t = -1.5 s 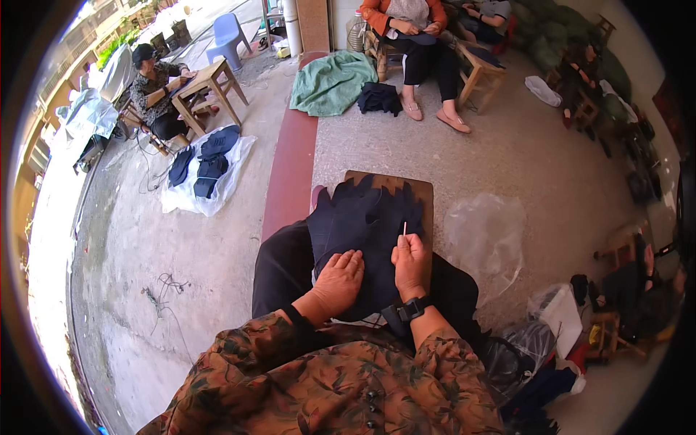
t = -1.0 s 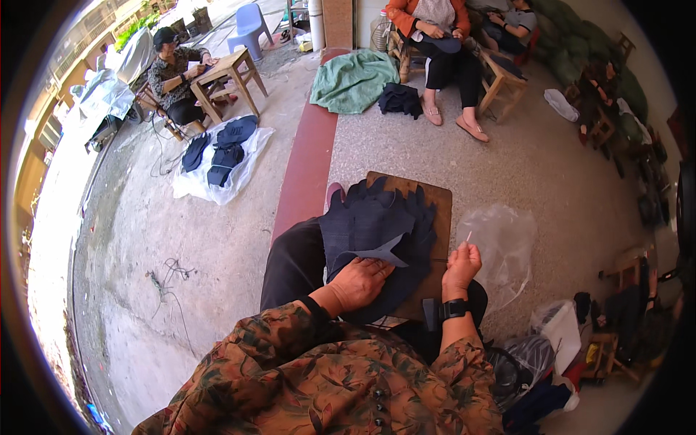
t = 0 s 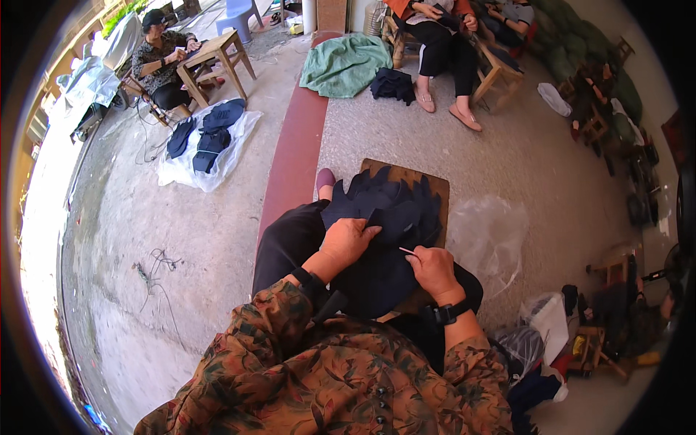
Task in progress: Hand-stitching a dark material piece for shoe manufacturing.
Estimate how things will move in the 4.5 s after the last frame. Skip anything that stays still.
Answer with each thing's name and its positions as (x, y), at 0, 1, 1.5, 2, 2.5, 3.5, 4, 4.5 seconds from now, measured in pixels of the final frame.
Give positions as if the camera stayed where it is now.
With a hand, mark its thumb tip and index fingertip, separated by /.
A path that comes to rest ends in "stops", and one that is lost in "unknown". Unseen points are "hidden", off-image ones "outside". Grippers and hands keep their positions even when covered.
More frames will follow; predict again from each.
pink needle: (408, 251) (408, 239) (400, 232) (425, 230) (382, 235) (387, 232) (392, 235) (394, 238)
left hand: (382, 231)/(364, 236) (362, 234)/(353, 243) stops
right hand: (409, 257)/(418, 257) (408, 255)/(412, 240) (400, 245)/(405, 243) (416, 249)/(421, 246) (393, 244)/(394, 242) (388, 245)/(393, 241) (396, 247)/(397, 245) (395, 246)/(399, 247)

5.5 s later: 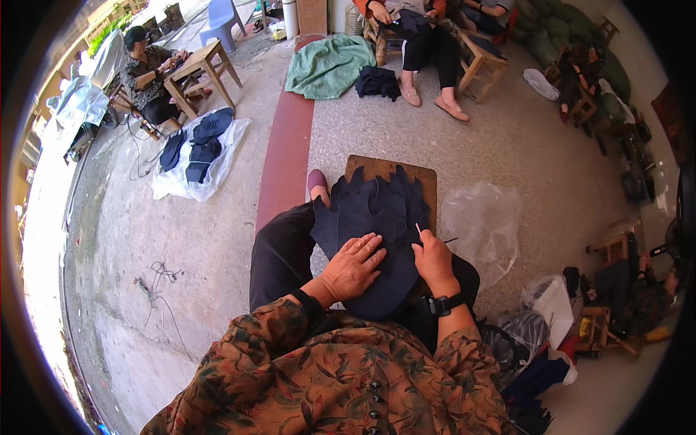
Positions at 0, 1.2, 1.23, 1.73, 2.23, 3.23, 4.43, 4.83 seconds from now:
pink needle: (419, 229) (430, 234) (422, 233) (388, 248) (376, 244) (359, 244) (216, 198) (210, 203)
black cord: (450, 240) hidden hidden hidden hidden (323, 209) (274, 224) (276, 227)
left hand: (375, 274)/(384, 252) (374, 272)/(381, 250) (371, 274)/(378, 251) (366, 277)/(368, 250) (367, 278)/(372, 256) (348, 247)/(346, 245) (218, 202)/(222, 205) (218, 208)/(217, 205)
right hand: (413, 245)/(422, 237) (428, 251)/(430, 247) (422, 251)/(423, 248) (398, 252)/(403, 254) (383, 247)/(386, 249) (373, 271)/(380, 250) (376, 264)/(395, 241) (382, 262)/(412, 239)

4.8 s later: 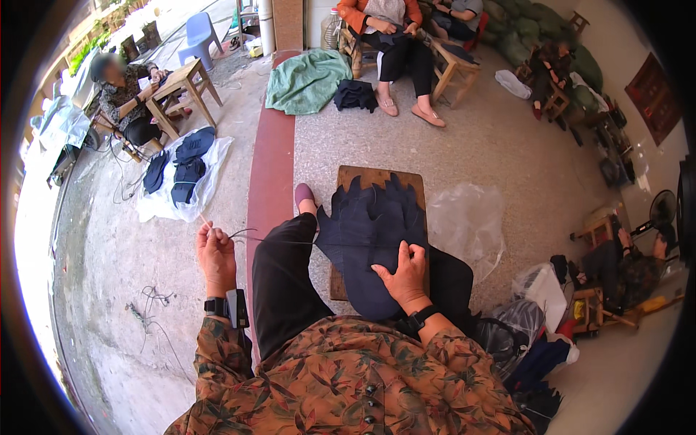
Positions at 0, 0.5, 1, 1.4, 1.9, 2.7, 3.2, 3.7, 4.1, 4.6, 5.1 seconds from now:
pink needle: (204, 221) (374, 258) (388, 266) (371, 256) (361, 248) (394, 254) (409, 228) (527, 240) (471, 226) (387, 262) (385, 260)
black cord: (272, 240) (304, 255) (316, 254) (320, 263) (326, 248) hidden hidden (458, 259) (434, 259) hidden hidden
left hand: (212, 225)/(212, 223) (362, 260)/(363, 257) (376, 269)/(379, 266) (367, 283)/(377, 272) (361, 275)/(372, 261) (376, 277)/(384, 267) (363, 271)/(373, 262) (373, 279)/(384, 268) (373, 279)/(381, 266) (363, 279)/(365, 262) (363, 280)/(365, 263)
right hand: (377, 266)/(404, 241) (386, 273)/(401, 251) (383, 281)/(395, 255) (386, 265)/(386, 258) (368, 258)/(372, 256) (415, 243)/(407, 247) (399, 237)/(397, 246) (522, 246)/(515, 251) (471, 240)/(470, 243) (396, 265)/(403, 267) (395, 263)/(400, 265)

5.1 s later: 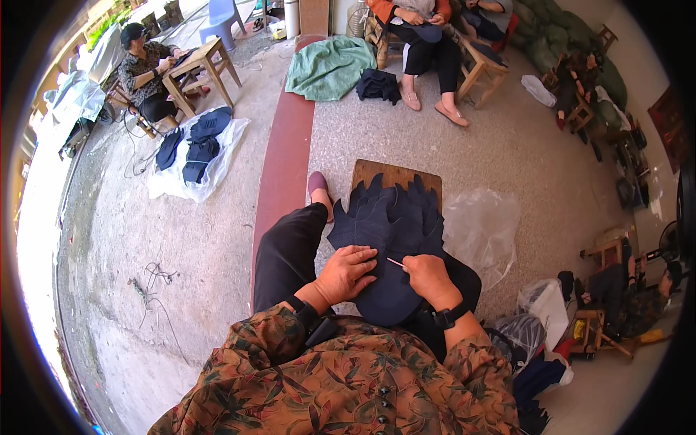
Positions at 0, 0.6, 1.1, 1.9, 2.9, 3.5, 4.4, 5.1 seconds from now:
pink needle: (396, 262) (393, 260) (379, 259) (361, 221) (391, 276) (402, 271) (369, 261) (320, 222)
black cord: hidden (451, 256) hidden hidden hidden hidden (392, 263) (362, 256)
left hand: (371, 281)/(375, 264) (372, 268)/(378, 260) (361, 262)/(369, 255) (358, 220)/(362, 225) (377, 275)/(381, 271) (391, 276)/(390, 271) (356, 264)/(357, 260) (309, 231)/(308, 232)
right hand: (405, 266)/(410, 269) (391, 277)/(394, 271) (381, 289)/(388, 266) (389, 287)/(394, 266) (399, 283)/(414, 264) (404, 281)/(407, 272) (402, 284)/(408, 276) (393, 266)/(394, 258)

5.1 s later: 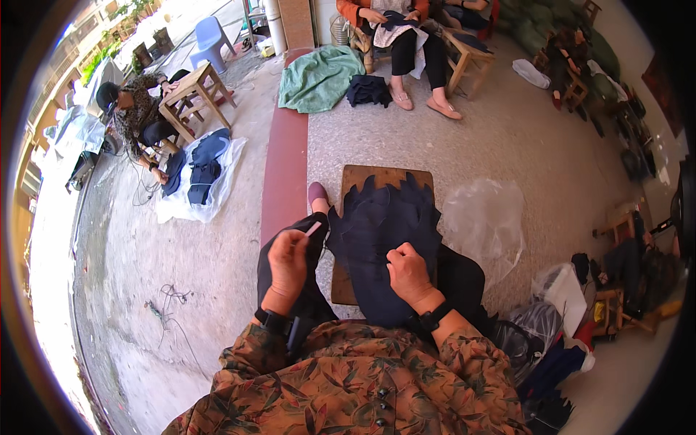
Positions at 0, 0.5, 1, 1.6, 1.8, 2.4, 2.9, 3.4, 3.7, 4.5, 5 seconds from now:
pink needle: (312, 229) (197, 239) (396, 291) (394, 289) (391, 287) (395, 275) (405, 294) (407, 258) (376, 251) (360, 224) (358, 253)
dark fabric shoe upper: (385, 261) (385, 262) (391, 268) (392, 263) (389, 262) (391, 259) (412, 307) (412, 324) (439, 328) hidden hidden
black cord: (359, 259) (346, 260) (327, 252) (458, 258) (448, 258) (502, 252) (473, 254) (505, 278) (462, 252) (438, 251) (393, 272)
left hand: (303, 239)/(302, 241) (192, 231)/(197, 234) (384, 289)/(388, 284) (383, 286)/(386, 281) (381, 286)/(384, 281) (382, 272)/(382, 272) (395, 287)/(391, 286) (401, 269)/(398, 267) (370, 258)/(366, 257) (360, 238)/(359, 241) (364, 260)/(366, 264)
right hand: (390, 266)/(390, 258) (398, 263)/(398, 262) (393, 265)/(393, 263) (489, 233)/(482, 244) (441, 261)/(450, 265) (576, 222)/(563, 223) (499, 212)/(489, 211) (603, 220)/(591, 219) (461, 198)/(461, 208) (424, 245)/(429, 254) (389, 266)/(394, 274)

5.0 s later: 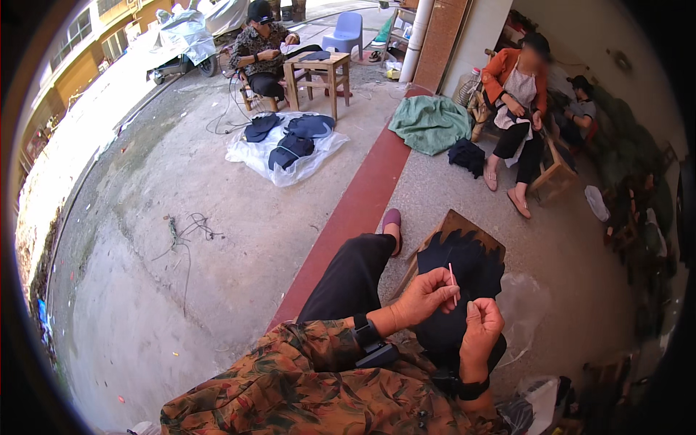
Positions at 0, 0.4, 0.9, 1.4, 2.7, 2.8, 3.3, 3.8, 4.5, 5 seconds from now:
pink needle: (452, 281) (450, 287) (442, 285) (452, 297) (439, 290) (441, 291) (443, 303) (450, 310) (474, 296) hidden
black cord: (472, 307) (465, 307) (458, 307) (465, 310) (452, 303) (453, 304) (454, 306) (452, 312) (452, 307) (450, 314)
left hand: (455, 288)/(452, 292) (453, 290)/(451, 290) (445, 285)/(445, 285) (454, 301)/(455, 300) (445, 293)/(445, 293) (445, 293)/(446, 294) (449, 306)/(449, 306) (448, 309)/(450, 307) (440, 298)/(440, 298) (447, 320)/(454, 313)
right hand: (472, 300)/(471, 308) (467, 303)/(464, 312) (459, 310)/(460, 311) (464, 310)/(463, 312) (452, 304)/(451, 309) (453, 304)/(451, 310) (454, 307)/(452, 312) (446, 307)/(447, 311) (461, 303)/(457, 313) (440, 317)/(443, 317)

